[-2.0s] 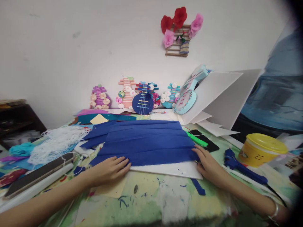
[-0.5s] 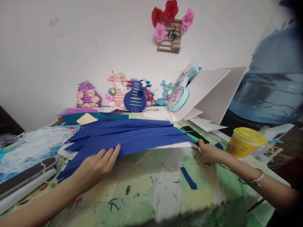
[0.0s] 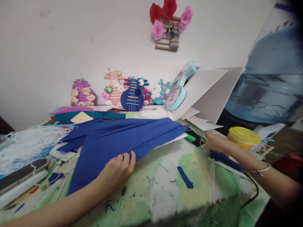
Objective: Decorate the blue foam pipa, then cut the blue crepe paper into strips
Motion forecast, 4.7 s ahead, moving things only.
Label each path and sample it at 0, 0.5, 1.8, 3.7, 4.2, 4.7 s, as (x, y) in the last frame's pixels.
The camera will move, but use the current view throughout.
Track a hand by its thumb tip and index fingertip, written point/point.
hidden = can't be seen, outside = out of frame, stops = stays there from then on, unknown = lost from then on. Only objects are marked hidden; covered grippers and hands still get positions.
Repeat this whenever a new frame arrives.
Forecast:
blue crepe paper sheet: (125, 142) (127, 149) (130, 149) (137, 150) (135, 147) (137, 141)
white foam cutting board: (163, 145) hidden (149, 165) stops
green utility knife: (190, 137) (190, 137) (190, 137) hidden (183, 128) (192, 123)
left hand: (124, 162)/(133, 153) (141, 188)/(142, 180) (126, 120)/(124, 121) (143, 119)/(143, 117) (145, 113)/(144, 111) (144, 108)/(143, 105)
right hand: (206, 147)/(206, 140) (201, 140)/(199, 137) (187, 135)/(188, 130) unknown

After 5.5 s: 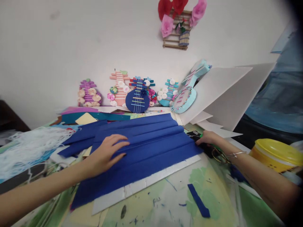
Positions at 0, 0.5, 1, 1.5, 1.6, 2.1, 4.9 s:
blue crepe paper sheet: (137, 148) (137, 148) (137, 148) (136, 147) (138, 148) (138, 145) (144, 163)
white foam cutting board: (147, 182) (147, 182) (147, 182) (150, 181) (151, 181) (151, 176) (173, 182)
green utility knife: (205, 140) (207, 140) (210, 141) (179, 152) (175, 159) (176, 157) (185, 162)
pale yellow template card: (86, 152) (86, 152) (81, 156) (83, 155) (83, 155) hidden (140, 153)
left hand: (123, 152)/(132, 145) outside/(53, 225) (76, 169)/(87, 164) (125, 205)/(132, 172) (127, 200)/(133, 172) (113, 192)/(124, 173) (139, 160)/(141, 156)
right hand: (196, 143)/(202, 143) (196, 141)/(204, 143) (195, 140)/(206, 143) (178, 154)/(177, 152) (174, 159)/(173, 157) (174, 175)/(169, 153) (176, 166)/(176, 164)

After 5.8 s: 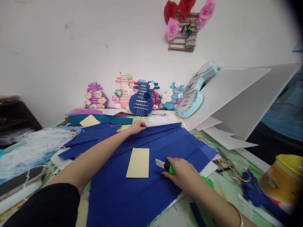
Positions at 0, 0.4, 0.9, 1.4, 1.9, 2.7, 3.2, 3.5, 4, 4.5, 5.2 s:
blue crepe paper sheet: (147, 164) (150, 152) (153, 146) (151, 150) (151, 150) (150, 152) (149, 160) (156, 151) (147, 155) (146, 153) (146, 152)
white foam cutting board: (178, 199) (178, 199) (178, 199) (155, 205) (156, 206) (157, 206) (158, 212) (158, 212) (158, 212) (161, 202) (160, 205)
green utility knife: (173, 170) (176, 166) (180, 161) (195, 148) (201, 146) (198, 147) (185, 154) (176, 158) (173, 160) (197, 146) (198, 148)
left hand: (148, 128)/(148, 124) (141, 114)/(140, 111) (139, 114)/(139, 111) outside/(127, 207) outside/(127, 211) outside (119, 182)/(133, 173) (121, 136)/(118, 128) (109, 133)/(110, 133) (116, 133)/(113, 131) (125, 123)/(124, 120)
right hand: (164, 173)/(167, 164) (168, 168)/(171, 162) (173, 164)/(177, 160) (186, 152)/(195, 155) (194, 149)/(199, 152) (192, 150)/(197, 151) unknown

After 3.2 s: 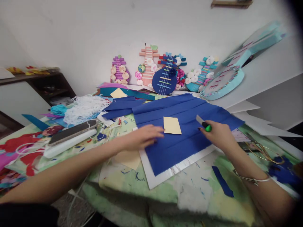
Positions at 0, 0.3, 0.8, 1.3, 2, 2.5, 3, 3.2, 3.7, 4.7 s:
blue crepe paper sheet: (180, 127) (178, 126) (169, 129) (168, 126) (167, 126) (174, 122) stops
white foam cutting board: (178, 168) (178, 168) (178, 168) (181, 164) (180, 165) (175, 163) (177, 163) (179, 161) (172, 172) (172, 172)
green utility knife: (209, 131) (200, 133) (197, 134) (224, 126) (225, 128) (218, 128) (218, 129) (222, 126) (193, 135) (178, 143)
pale yellow template card: (172, 125) (172, 125) (172, 125) (172, 125) (172, 125) (172, 125) (172, 125) (172, 125) (167, 123) (154, 148)
left hand: (154, 139)/(164, 135) (148, 109)/(145, 102) (138, 105)/(137, 105) (143, 106)/(140, 104) (150, 98)/(149, 96) (152, 98)/(151, 95) (155, 119)/(158, 112) (142, 181)/(159, 152) (156, 180)/(159, 166) (152, 186)/(158, 179)

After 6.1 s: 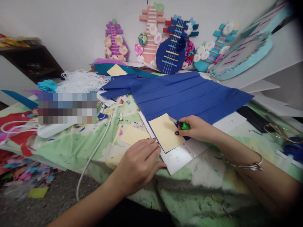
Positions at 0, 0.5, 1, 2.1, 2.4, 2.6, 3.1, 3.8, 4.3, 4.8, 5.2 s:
left hand: (167, 163)/(164, 151) (166, 164)/(161, 144) (166, 163)/(161, 144) (164, 163)/(162, 146) (164, 162)/(162, 146) (164, 162)/(162, 146) (163, 162)/(164, 147) (164, 161)/(164, 148) stops

